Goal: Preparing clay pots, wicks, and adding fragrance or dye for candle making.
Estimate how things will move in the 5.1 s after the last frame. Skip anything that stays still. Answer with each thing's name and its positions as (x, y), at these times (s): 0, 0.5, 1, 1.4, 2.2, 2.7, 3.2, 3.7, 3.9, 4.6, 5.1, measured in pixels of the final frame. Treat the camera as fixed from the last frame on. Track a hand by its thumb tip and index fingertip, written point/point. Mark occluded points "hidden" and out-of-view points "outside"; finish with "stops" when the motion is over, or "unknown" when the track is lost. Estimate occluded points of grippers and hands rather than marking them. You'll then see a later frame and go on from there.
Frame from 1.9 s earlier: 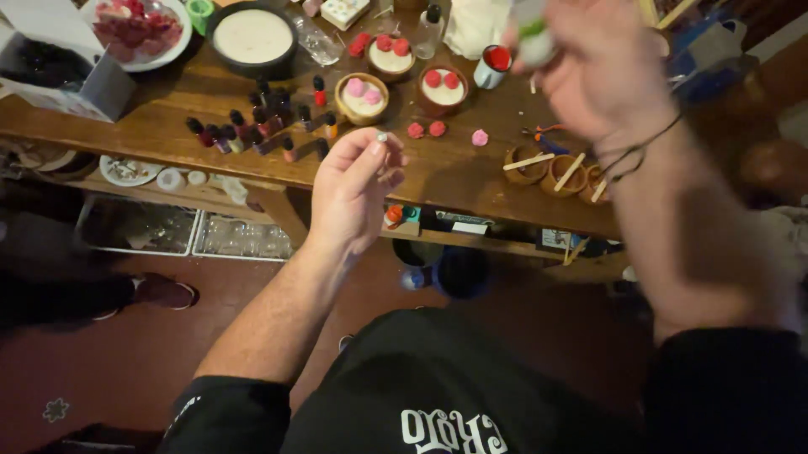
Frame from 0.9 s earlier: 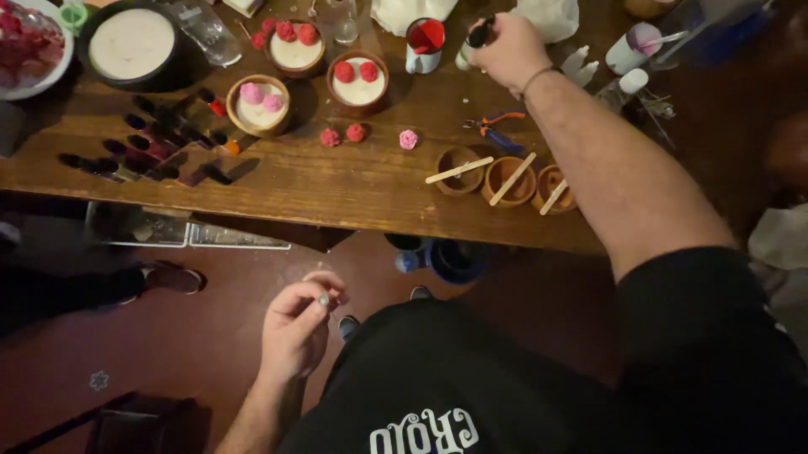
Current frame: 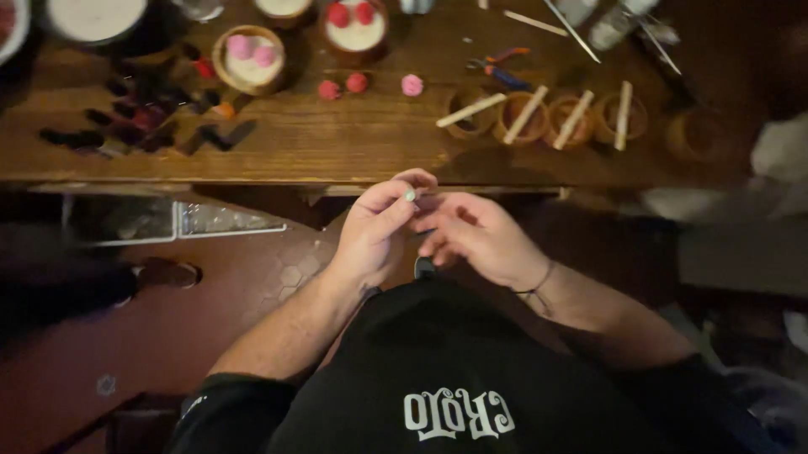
candle wick with metal tab: (410, 197) (525, 216) (673, 192) (769, 128) (722, 125) (708, 135) (694, 138) (693, 137) (693, 137) (693, 137) (707, 133)
left hand: (409, 200)/(411, 200) (532, 217)/(531, 219) (703, 188)/(697, 191) (694, 175)/(697, 167) (676, 187)/(671, 182) (677, 186)/(672, 182) stops
right hand: (437, 214)/(423, 208) (535, 224)/(521, 220) (662, 201)/(662, 197) (786, 128)/(780, 129) (734, 120)/(746, 131) (705, 141)/(708, 136) (696, 139)/(711, 141) (699, 138)/(713, 141) (698, 138)/(714, 144) (698, 138)/(713, 141) (764, 117)/(784, 112)

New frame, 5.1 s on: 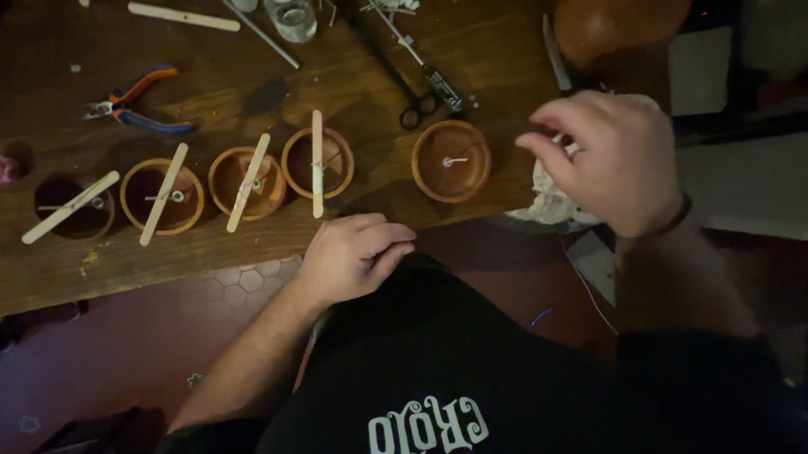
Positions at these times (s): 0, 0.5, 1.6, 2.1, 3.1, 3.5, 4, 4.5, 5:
left hand: (412, 246)/(414, 238) (426, 240)/(424, 232) (407, 285)/(409, 277) (417, 279)/(415, 273) (456, 163)/(457, 152) (467, 179)/(466, 165) (377, 323)/(370, 306) (205, 342)/(201, 323) outside
right hand: (518, 136)/(537, 128) (540, 152)/(551, 152) (474, 168)/(490, 168) (661, 131)/(659, 155) (576, 162)/(588, 180) (580, 161)/(594, 181) (594, 155)/(604, 188) (587, 137)/(591, 169) (623, 124)/(628, 116)

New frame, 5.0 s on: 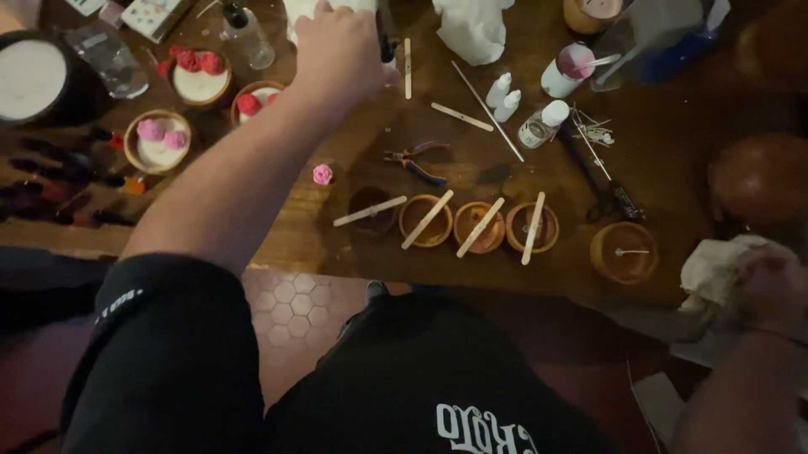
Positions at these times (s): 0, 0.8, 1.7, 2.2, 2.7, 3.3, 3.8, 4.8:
small glue bottle with green label and black nozzle: (385, 44) (424, 37) (450, 76) (539, 205) (486, 201) (416, 318) (386, 52) hidden
left hand: (399, 77)/(362, 42) (402, 53)/(390, 32) (456, 96)/(462, 66) (531, 234)/(553, 194) (474, 223)/(493, 198) (410, 337)/(415, 317) (387, 81)/(398, 19) (412, 83)/(418, 82)
right hand: (739, 263)/(745, 258) (759, 252)/(737, 270) (763, 244)/(733, 261) (612, 205)/(615, 188) (557, 201)/(565, 193) (502, 340)/(502, 308) (765, 262)/(749, 255) (720, 265)/(707, 259)

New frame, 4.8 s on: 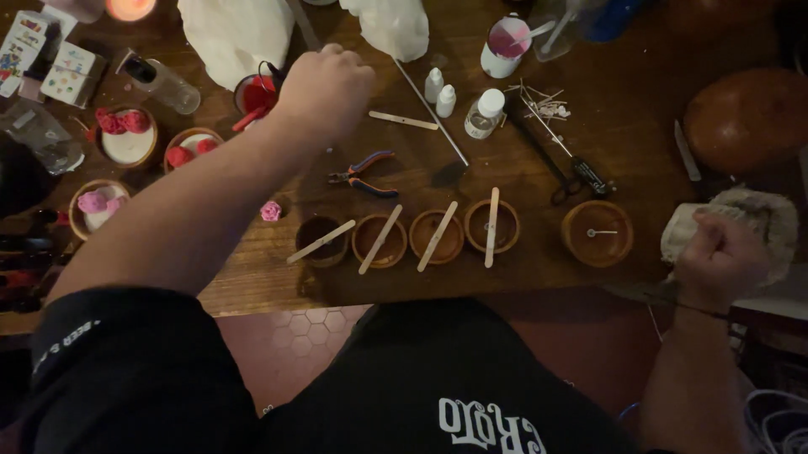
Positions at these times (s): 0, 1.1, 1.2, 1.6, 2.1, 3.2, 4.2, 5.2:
wooden popsicle stick with hole: hidden (391, 97) (420, 141) (487, 239) (510, 251) (560, 335) (627, 239) (614, 236)
left hand: (345, 96)/(352, 93) (389, 109)/(359, 116) (397, 181)/(383, 162) (478, 277)/(456, 255) (502, 287)/(482, 264) (521, 344)/(527, 338) (594, 253)/(598, 237) (584, 251)/(589, 238)
right hand: (712, 221)/(697, 216) (702, 215)/(693, 223) (692, 218)/(686, 221) (610, 238)/(621, 228) (606, 232)/(614, 229) (623, 334)/(614, 316) (652, 227)/(658, 228) (640, 223)/(647, 220)

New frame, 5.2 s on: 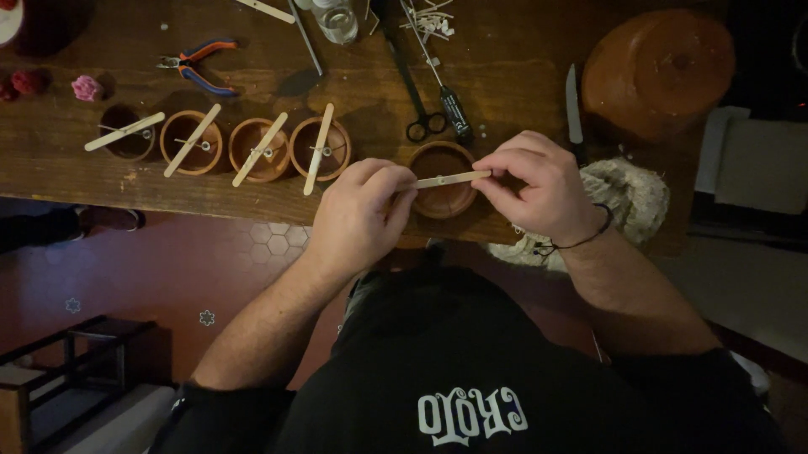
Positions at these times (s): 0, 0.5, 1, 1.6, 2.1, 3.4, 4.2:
wooden popsicle stick with hole: (443, 180) (445, 180) (443, 179) (406, 173) stops
small clay pot: (442, 180) (442, 180) (442, 180) (442, 180) (442, 180) (442, 180) (411, 152)
black wick trimmer scissors: (409, 83) (409, 83) (409, 83) (409, 83) (401, 61) (509, 43) (509, 43)
left hand: (410, 192)/(412, 177) (412, 190)/(414, 177) (413, 190)/(413, 173) (350, 298)/(345, 292) (328, 300)/(324, 296) (228, 231)/(228, 228) (222, 230)/(226, 228)
right hand: (474, 171)/(476, 168) (475, 173)/(475, 169) (477, 179)/(476, 168) (462, 219)/(475, 139) (391, 97)/(423, 74) (502, 202)/(507, 202) (439, 171)/(453, 153)

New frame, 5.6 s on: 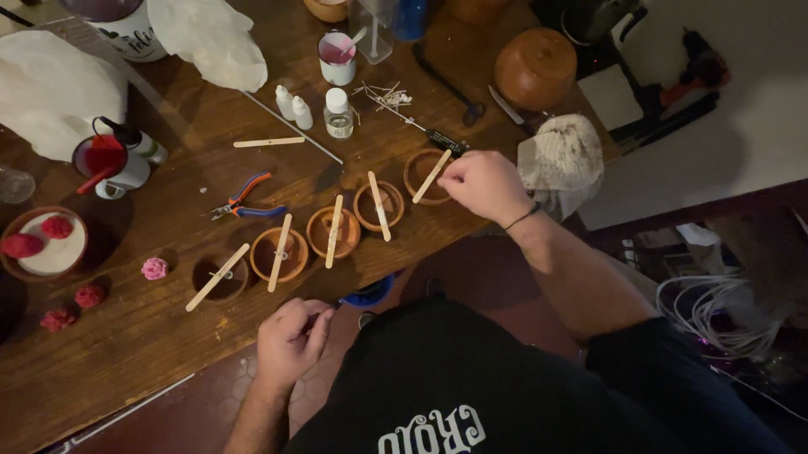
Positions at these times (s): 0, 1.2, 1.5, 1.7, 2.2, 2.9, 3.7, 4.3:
cream cloth rag: (562, 161) (581, 234) (647, 341) (768, 394) (741, 357) (773, 220) outside (792, 217)
left hand: (328, 312)/(328, 314) (420, 333)/(427, 329) (615, 398)/(616, 364) (805, 412)/(768, 374) (712, 348)/(696, 322) (747, 266)/(777, 247) outside outside
right hand: (441, 179)/(446, 186) (631, 223)/(613, 212) (746, 390)/(673, 387) (771, 429)/(686, 379) (757, 377)/(739, 348) (784, 275)/(750, 267) outside/(797, 226) (777, 221)/(738, 218)

